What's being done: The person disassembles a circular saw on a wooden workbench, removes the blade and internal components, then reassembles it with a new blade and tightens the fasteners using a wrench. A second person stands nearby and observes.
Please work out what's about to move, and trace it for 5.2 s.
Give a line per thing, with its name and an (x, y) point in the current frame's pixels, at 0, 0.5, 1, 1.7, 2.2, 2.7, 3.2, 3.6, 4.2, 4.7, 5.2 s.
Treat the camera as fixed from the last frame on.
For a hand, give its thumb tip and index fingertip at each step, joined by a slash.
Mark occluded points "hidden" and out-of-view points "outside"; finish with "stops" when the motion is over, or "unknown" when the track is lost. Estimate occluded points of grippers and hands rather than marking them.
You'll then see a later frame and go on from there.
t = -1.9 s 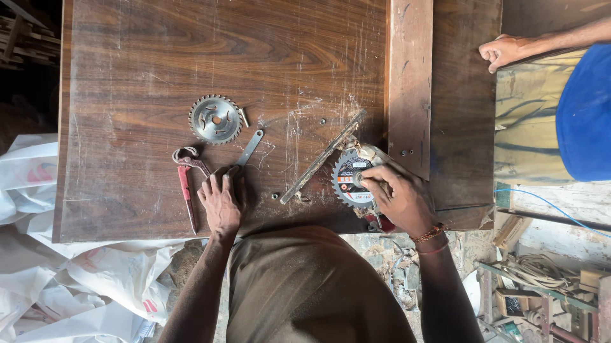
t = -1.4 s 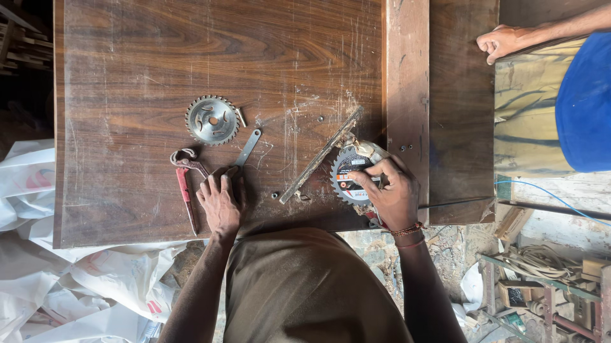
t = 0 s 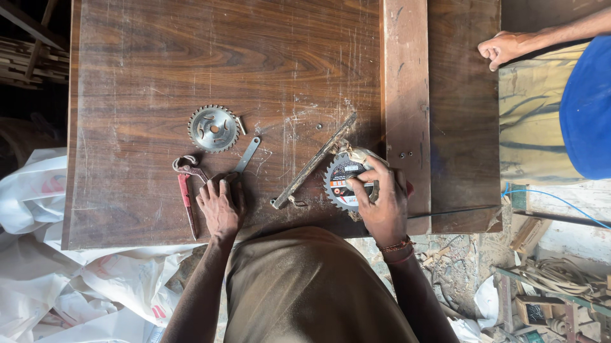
right hand: (351, 182)/(366, 158) (352, 185)/(369, 161) (352, 185)/(381, 150) (352, 186)/(380, 156) (350, 187)/(375, 156) (352, 185)/(373, 156) (351, 186)/(382, 155) (352, 184)/(382, 152) (356, 187)/(378, 152) (351, 184)/(370, 156) (348, 184)/(367, 165)

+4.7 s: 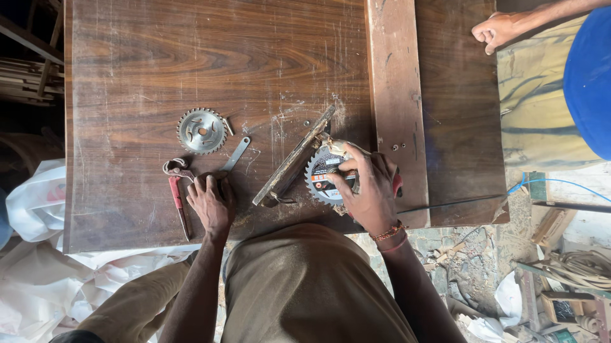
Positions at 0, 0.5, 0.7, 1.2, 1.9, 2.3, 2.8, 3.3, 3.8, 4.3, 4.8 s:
flat silver wrench: (236, 155) (236, 155) (236, 155) (236, 155) (236, 155) (236, 155) (236, 155) (231, 157) (229, 165) (341, 143) (301, 164)
dark ring spanner: hidden (392, 172) (392, 172) (392, 172) (392, 172) (392, 172) (392, 172) (392, 172) (407, 162) (421, 153) (388, 185)
left hand: (226, 181)/(220, 178) (225, 181)/(220, 177) (226, 181)/(218, 178) (225, 182)/(219, 178) (225, 180)/(217, 178) (224, 179)/(218, 176) (224, 178)/(217, 175) (232, 175)/(212, 171) (219, 173)/(220, 170) (312, 185)/(314, 156) (301, 194)/(303, 173)
right hand: (332, 176)/(345, 146) (329, 177)/(345, 156) (330, 178)/(348, 155) (331, 177)/(342, 148) (343, 170)/(353, 138) (327, 174)/(346, 143) (327, 177)/(339, 146) (329, 178)/(353, 142) (354, 173)/(372, 139) (428, 169)/(428, 159) (385, 189)/(402, 187)

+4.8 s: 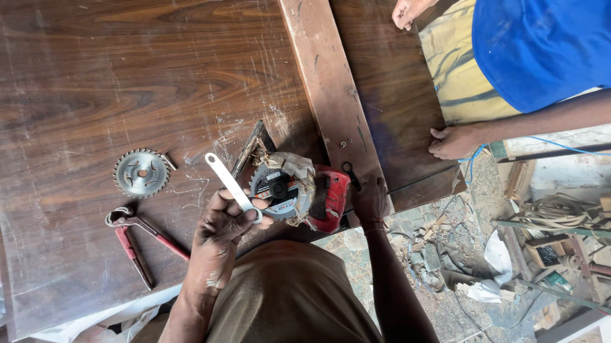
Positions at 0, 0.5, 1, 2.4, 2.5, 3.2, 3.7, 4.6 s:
flat silver wrench: (233, 187) (243, 200) (282, 221) (321, 180) (319, 178) (315, 177) (319, 179) (300, 172)
dark ring spanner: (354, 180) (362, 177) (296, 235) (275, 196) (278, 196) (277, 196) stops
left hand: (250, 214)/(247, 193) (262, 222)/(265, 206) (292, 244)/(291, 232) (272, 187)/(271, 173) (277, 194)/(273, 170) (282, 204)/(278, 173) (256, 215)/(279, 174) (265, 205)/(273, 181)
right hand: (351, 185)/(366, 179) (355, 193)/(352, 188) (301, 256)/(292, 227) (328, 184)/(320, 174) (323, 182)/(316, 172) (320, 180)/(311, 171) (317, 194)/(308, 173) (303, 178)/(295, 166)

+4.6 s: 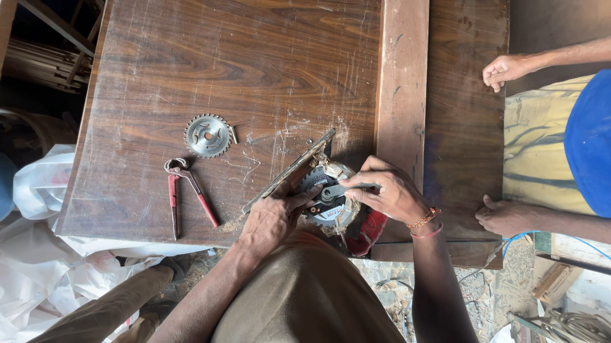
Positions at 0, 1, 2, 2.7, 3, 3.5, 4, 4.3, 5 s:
flat silver wrench: (346, 190) (345, 215) (364, 196) (341, 192) (341, 192) (341, 193) (344, 206) (344, 202) (341, 202)
right hand: (347, 196)/(344, 182) (346, 225)/(347, 208) (347, 194)/(358, 182) (339, 191)/(343, 187) (337, 191)/(344, 184) (336, 191)/(363, 182) (345, 213)/(343, 198) (341, 200)/(341, 193) (336, 199)/(355, 193)

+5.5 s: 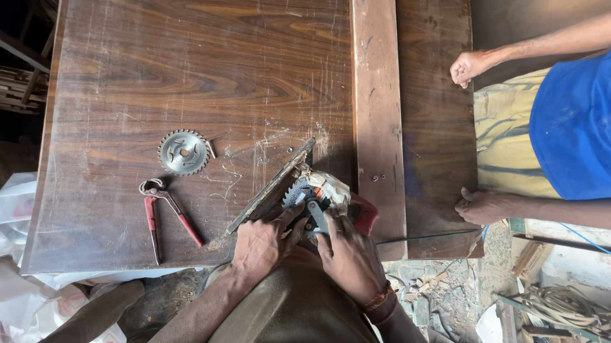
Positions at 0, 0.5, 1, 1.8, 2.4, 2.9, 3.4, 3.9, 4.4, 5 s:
flat silver wrench: (321, 221) (338, 198) (329, 201) (323, 221) (334, 206) (318, 206) (336, 210) (331, 195) (322, 191) (333, 208)
right hand: (320, 232)/(326, 206) (334, 206)/(330, 194) (337, 205)/(325, 194) (324, 235)/(326, 207) (326, 211)/(330, 203) (305, 212)/(322, 199) (329, 217)/(326, 199) (329, 209)/(320, 198) (326, 203)/(317, 197) (325, 217)/(324, 203)

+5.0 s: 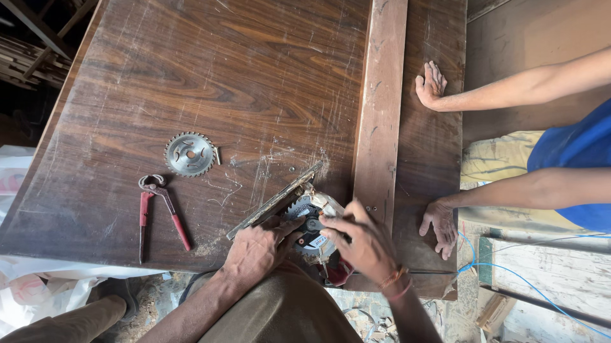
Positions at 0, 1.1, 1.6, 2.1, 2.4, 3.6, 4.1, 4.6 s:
flat silver wrench: (329, 228) (325, 223) (350, 222) (321, 226) stops
left hand: (293, 241)/(300, 220) (293, 240)/(296, 217) (292, 239)/(297, 218) (292, 241)/(293, 227) (292, 241)/(293, 227) (288, 242)/(289, 229) (291, 239)/(297, 221) (292, 238)/(295, 223)
right hand: (320, 235)/(321, 222) (321, 230)/(316, 215) (334, 232)/(335, 217) (309, 230)/(319, 218) (308, 233)/(319, 221) (302, 228)/(316, 216) (303, 232)/(316, 221) (310, 230)/(310, 218)

